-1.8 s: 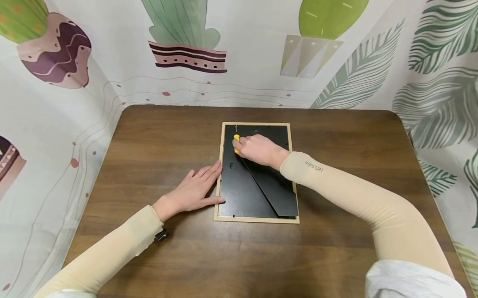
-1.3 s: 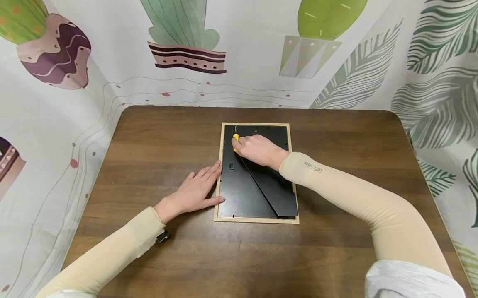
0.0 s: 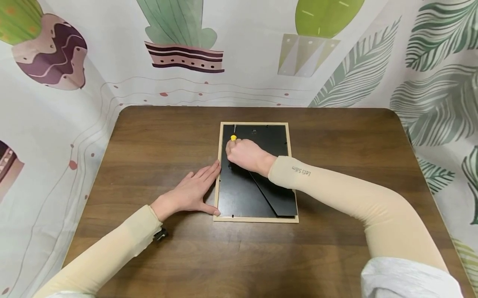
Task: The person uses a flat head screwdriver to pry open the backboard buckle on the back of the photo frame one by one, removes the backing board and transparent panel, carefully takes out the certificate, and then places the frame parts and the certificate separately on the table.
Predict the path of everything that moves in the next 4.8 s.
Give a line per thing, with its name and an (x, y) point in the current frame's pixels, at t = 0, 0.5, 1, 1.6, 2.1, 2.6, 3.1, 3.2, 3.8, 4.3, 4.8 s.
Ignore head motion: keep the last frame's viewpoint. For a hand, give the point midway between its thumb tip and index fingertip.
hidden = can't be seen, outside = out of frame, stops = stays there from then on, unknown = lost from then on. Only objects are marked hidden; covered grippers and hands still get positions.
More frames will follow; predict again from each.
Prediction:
yellow-handled screwdriver: (234, 139) (234, 139) (231, 141) (232, 139) (226, 118) (232, 110) (232, 113) (233, 118) (255, 137) (273, 141) (273, 142)
right hand: (232, 146) (235, 145) (233, 143) (232, 141) (228, 122) (231, 109) (232, 116) (233, 121) (256, 141) (274, 145) (276, 148)

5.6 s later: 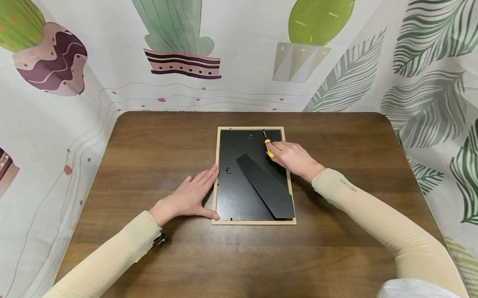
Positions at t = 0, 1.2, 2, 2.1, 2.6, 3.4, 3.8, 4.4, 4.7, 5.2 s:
yellow-handled screwdriver: (268, 144) (266, 112) (261, 137) (259, 144) (248, 173) (234, 192) (234, 192) (234, 193) (232, 200) (231, 213)
right hand: (270, 151) (267, 111) (261, 138) (260, 143) (249, 166) (233, 185) (233, 185) (232, 187) (231, 200) (232, 217)

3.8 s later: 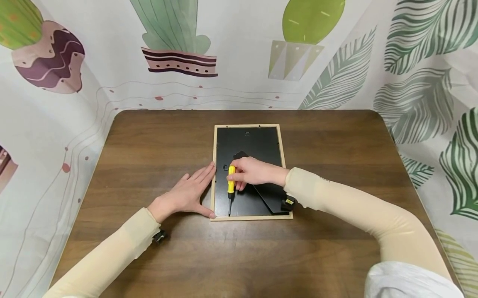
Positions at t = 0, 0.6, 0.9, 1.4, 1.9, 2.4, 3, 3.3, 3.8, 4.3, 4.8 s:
yellow-handled screwdriver: (231, 188) (231, 189) (229, 196) (228, 207) (232, 191) (229, 192) (225, 224) (227, 208) (259, 158) (286, 129) (280, 119)
right hand: (230, 181) (229, 183) (228, 195) (229, 211) (230, 187) (228, 188) (229, 226) (230, 214) (262, 155) (294, 128) (287, 122)

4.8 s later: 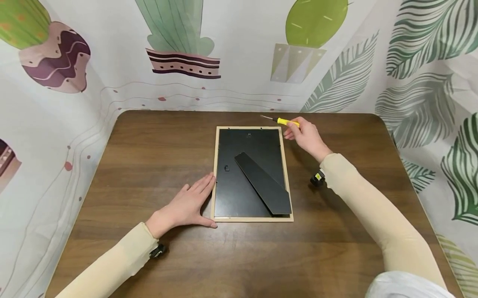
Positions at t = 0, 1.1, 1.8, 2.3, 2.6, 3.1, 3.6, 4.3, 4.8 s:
yellow-handled screwdriver: (282, 121) (273, 123) (292, 131) (302, 141) (294, 135) (296, 144) (301, 161) (299, 152) (300, 150)
left hand: (217, 202) (216, 203) (204, 194) (191, 179) (201, 190) (200, 178) (199, 163) (199, 171) (201, 183)
right hand: (289, 124) (281, 125) (300, 135) (309, 147) (301, 141) (302, 150) (307, 169) (305, 160) (308, 154)

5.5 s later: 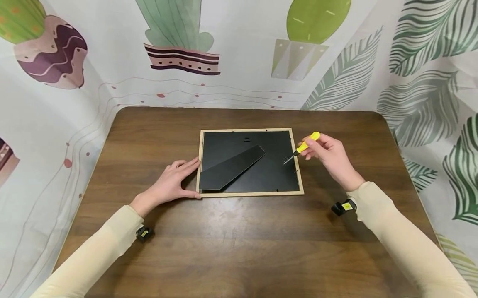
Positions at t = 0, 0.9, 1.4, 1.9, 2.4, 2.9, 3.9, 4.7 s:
yellow-handled screwdriver: (302, 148) (281, 164) (278, 164) (278, 165) (284, 175) (286, 177) (286, 182) (311, 163)
right hand: (305, 142) (281, 158) (278, 160) (278, 162) (283, 179) (286, 180) (282, 189) (320, 168)

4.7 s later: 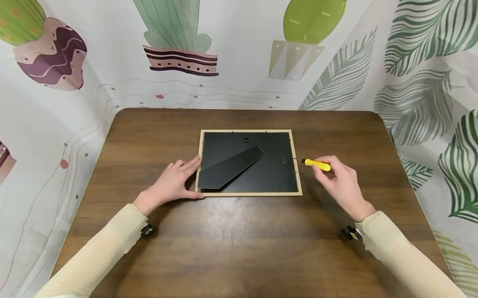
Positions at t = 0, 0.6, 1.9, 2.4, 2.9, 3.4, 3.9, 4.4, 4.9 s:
yellow-handled screwdriver: (309, 162) (321, 168) (312, 179) (313, 178) (316, 191) stops
black backing board with stand: (249, 162) (249, 162) (249, 162) (249, 162) (249, 162) (248, 166) (249, 165) (251, 161) (261, 156)
right hand: (318, 167) (329, 176) (318, 190) (321, 186) (289, 165) (258, 154) (260, 157) (264, 152) (272, 146)

